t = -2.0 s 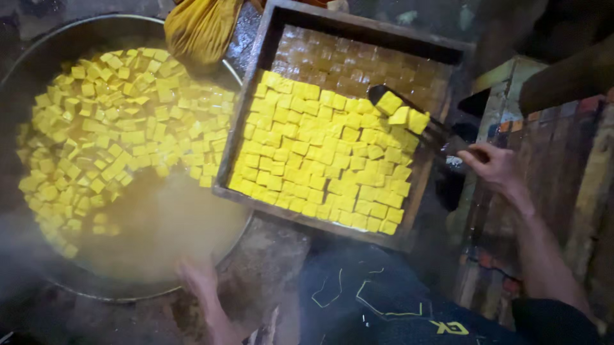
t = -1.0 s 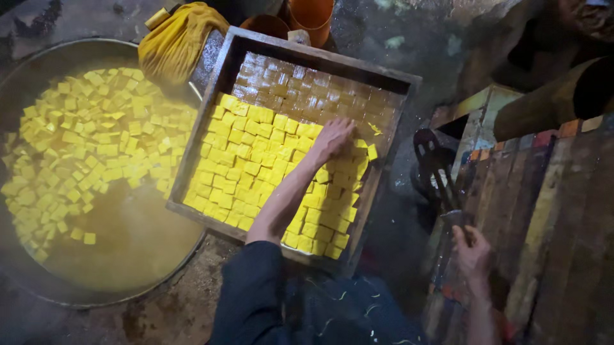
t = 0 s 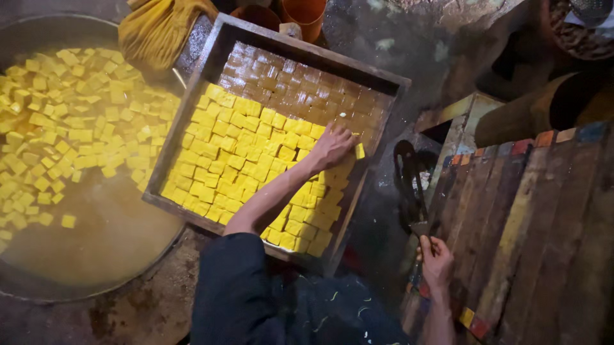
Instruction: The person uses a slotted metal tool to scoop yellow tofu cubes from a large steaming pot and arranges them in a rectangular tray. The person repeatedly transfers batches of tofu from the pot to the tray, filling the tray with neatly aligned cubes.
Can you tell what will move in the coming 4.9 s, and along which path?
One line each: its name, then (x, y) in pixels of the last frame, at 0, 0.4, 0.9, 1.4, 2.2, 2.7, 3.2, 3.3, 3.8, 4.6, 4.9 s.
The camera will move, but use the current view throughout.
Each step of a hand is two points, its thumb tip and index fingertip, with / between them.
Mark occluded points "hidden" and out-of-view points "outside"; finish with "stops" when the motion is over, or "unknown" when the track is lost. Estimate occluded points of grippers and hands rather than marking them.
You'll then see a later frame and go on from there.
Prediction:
slotted metal spatula: (413, 199) (413, 198) (395, 181) (99, 208) (59, 192) outside (104, 201) (106, 199) (55, 147) (257, 110) (260, 102)
batch of yellow tofu cubes: hidden hidden hidden hidden hidden outside (35, 209) (42, 203) outside (186, 94) (180, 95)
left hand: (345, 152)/(356, 138) (369, 143)/(371, 137) (237, 209)/(240, 205) (139, 290)/(96, 298) (133, 293)/(92, 299) (133, 290)/(92, 296) (139, 288)/(97, 293) (140, 288)/(97, 293) (149, 289)/(106, 295) (109, 198)/(83, 189) (193, 106)/(189, 87)
right hand: (423, 238)/(423, 238) (421, 238)/(421, 236) (405, 222)/(405, 221) (142, 216)/(151, 217) (69, 195)/(89, 194) (35, 211)/(47, 209) (121, 214)/(135, 219) (119, 213)/(129, 217) (71, 172)/(79, 171) (268, 122)/(281, 116) (280, 129)/(289, 122)

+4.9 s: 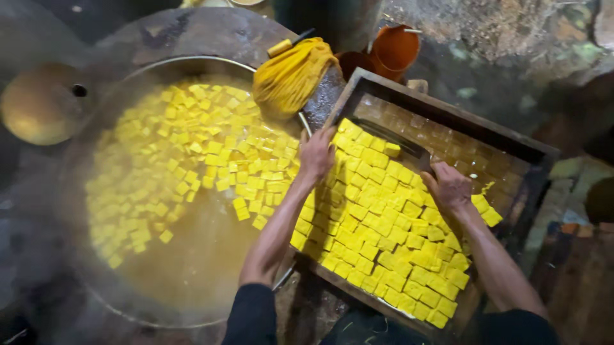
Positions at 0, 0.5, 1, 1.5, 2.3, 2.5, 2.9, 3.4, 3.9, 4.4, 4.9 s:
slotted metal spatula: (401, 148) (421, 155) (221, 211) (194, 212) (176, 206) (194, 209) (158, 190) (203, 227) (130, 194) (265, 163) (449, 178)
batch of yellow tofu cubes: hidden hidden hidden hidden (159, 188) (192, 203) (151, 175) (198, 221) (118, 177) (252, 147) (438, 154)
left hand: (331, 147)/(332, 129) (317, 176)/(327, 156) (210, 336)/outside (216, 338)/outside (218, 337)/outside (219, 339)/outside (219, 342)/outside (216, 341)/outside (217, 340)/outside (208, 296)/(184, 297) (385, 151)/(396, 137)
right hand: (423, 176)/(432, 169) (443, 189)/(453, 184) (269, 232)/(270, 232) (203, 219)/(216, 214) (196, 223)/(204, 221) (211, 223)/(222, 219) (174, 202)/(184, 200) (222, 240)/(233, 239) (162, 209)/(166, 206) (299, 186)/(304, 180) (478, 203)/(486, 199)

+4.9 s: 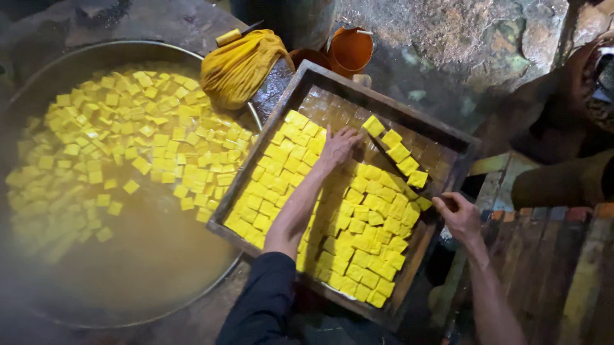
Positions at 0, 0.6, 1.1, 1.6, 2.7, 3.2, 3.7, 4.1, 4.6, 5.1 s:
slotted metal spatula: (408, 176) (399, 167) (424, 177) (325, 161) (130, 182) (281, 160) (440, 195) (465, 164) (486, 207) (471, 213)
batch of yellow tofu cubes: (396, 151) (375, 162) (375, 162) hidden hidden hidden hidden hidden hidden hidden
batch of yellow tofu cubes: hidden hidden hidden hidden (131, 153) (263, 131) (417, 168) (405, 173) hidden hidden
left hand: (348, 150)/(358, 136) (334, 143)/(335, 128) (347, 155)/(354, 141) (199, 253)/(181, 246) (189, 327)/(144, 343) (173, 320)/(129, 332) (237, 221)/(218, 208) (392, 179)/(392, 162) (417, 185)/(426, 162) (405, 171)/(415, 156)
right hand: (434, 200)/(442, 196) (429, 193)/(435, 184) (449, 209)/(459, 203) (347, 199)/(349, 193) (141, 202)/(150, 201) (312, 189)/(316, 187) (472, 221)/(483, 216) (487, 198)/(501, 198) (501, 249)/(504, 249) (488, 254)/(490, 253)

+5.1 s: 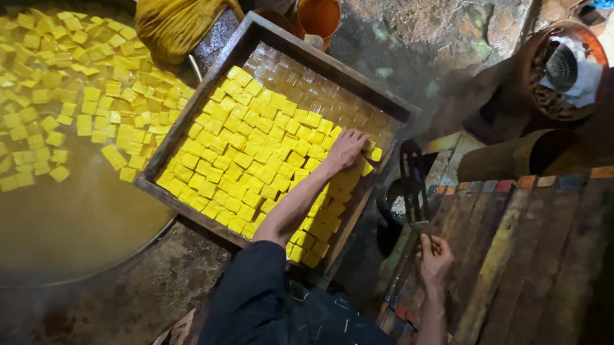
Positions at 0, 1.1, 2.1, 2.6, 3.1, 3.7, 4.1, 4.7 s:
slotted metal spatula: (415, 196) (283, 143) (23, 143) (67, 114) (278, 105) (331, 132) (335, 155) (100, 182)
batch of yellow tofu cubes: hidden hidden (2, 122) (27, 83) (255, 83) (264, 94) hidden hidden
left hand: (359, 149)/(370, 134) (102, 231)/(85, 229) (101, 311)/(47, 327) (96, 307)/(55, 318) (70, 221)/(42, 214) (254, 84)/(257, 64) (116, 166)/(91, 154) (98, 279)/(43, 296)
right hand: (424, 236)/(426, 236) (299, 187)/(306, 186) (42, 164)/(60, 164) (109, 141)/(116, 139) (294, 128)/(307, 124) (336, 149)/(346, 147) (326, 194)/(337, 196) (122, 197)/(140, 196)

